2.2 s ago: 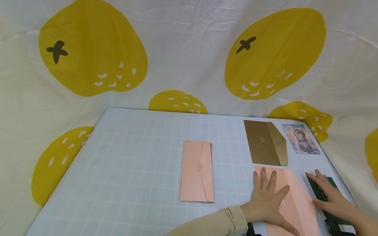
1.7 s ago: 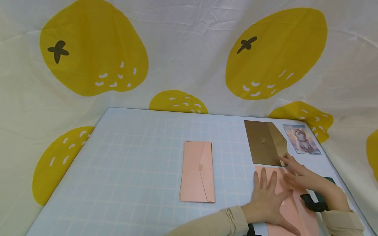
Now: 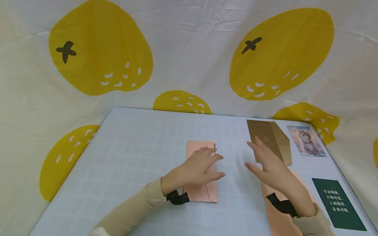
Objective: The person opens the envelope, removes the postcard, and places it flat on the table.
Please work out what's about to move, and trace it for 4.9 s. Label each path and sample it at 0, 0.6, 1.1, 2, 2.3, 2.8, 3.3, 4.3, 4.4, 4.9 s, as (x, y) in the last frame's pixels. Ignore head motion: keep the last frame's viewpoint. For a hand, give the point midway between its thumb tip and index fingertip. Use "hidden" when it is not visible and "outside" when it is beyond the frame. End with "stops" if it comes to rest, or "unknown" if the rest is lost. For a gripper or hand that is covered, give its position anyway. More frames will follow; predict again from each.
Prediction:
left hand: (223, 168) (208, 169) (206, 175) (203, 172) unknown
right hand: (247, 155) (212, 171) (208, 182) (208, 181) (208, 182) (207, 182) (210, 180) (221, 177) stops

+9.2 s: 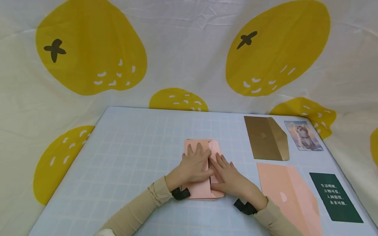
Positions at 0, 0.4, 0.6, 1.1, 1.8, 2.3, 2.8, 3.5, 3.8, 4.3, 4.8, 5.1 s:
dark green postcard with small text: hidden (211, 173) (211, 173) (211, 172) (214, 169) (216, 171) (216, 171) (216, 171) (215, 172) (217, 173) (222, 172) (228, 171)
right hand: (210, 172) (209, 174) (210, 174) (211, 173) (217, 175) (219, 173) (222, 169) (221, 172) (221, 173) (224, 173) (233, 172) (239, 170)

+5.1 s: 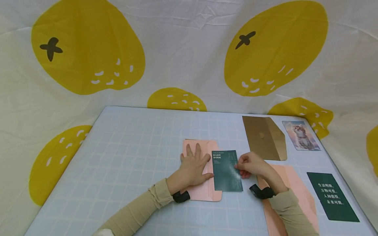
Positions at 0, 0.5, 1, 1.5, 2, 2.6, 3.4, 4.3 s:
pink envelope: (199, 170) (199, 170) (200, 169) (200, 170) (200, 168) (194, 152) (184, 144) (168, 138)
dark green postcard with small text: (227, 170) (233, 168) (238, 167) (239, 168) (239, 167) (235, 154) (230, 144) (222, 131)
left hand: (211, 167) (213, 167) (213, 168) (212, 183) (209, 184) (203, 162) (188, 155) (171, 148)
right hand: (237, 170) (244, 168) (250, 168) (237, 171) (232, 175) (229, 161) (225, 150) (218, 136)

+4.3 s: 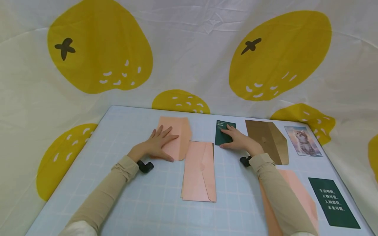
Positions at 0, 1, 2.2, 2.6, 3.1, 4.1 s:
pink envelope: (172, 138) (153, 130) (142, 128) (137, 128) (123, 128) (119, 127)
dark green postcard with small text: (226, 134) hidden hidden (173, 130) hidden hidden
left hand: (175, 148) (155, 140) (156, 129) (152, 130) (139, 131) (136, 129)

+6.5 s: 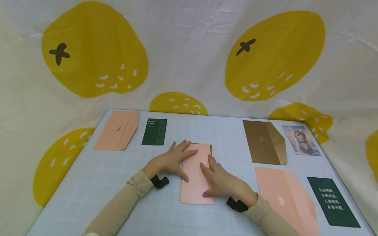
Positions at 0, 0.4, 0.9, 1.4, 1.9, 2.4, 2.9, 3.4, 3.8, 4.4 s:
pink envelope: (197, 173) (197, 178) (197, 186) (197, 184) (196, 192) stops
left hand: (193, 167) (193, 172) (193, 180) (193, 178) (192, 185) (192, 187) (198, 200) (197, 199) unknown
right hand: (202, 180) (202, 186) (201, 194) (201, 193) (199, 201) (200, 204) (201, 201) (202, 200) (202, 199) (209, 194)

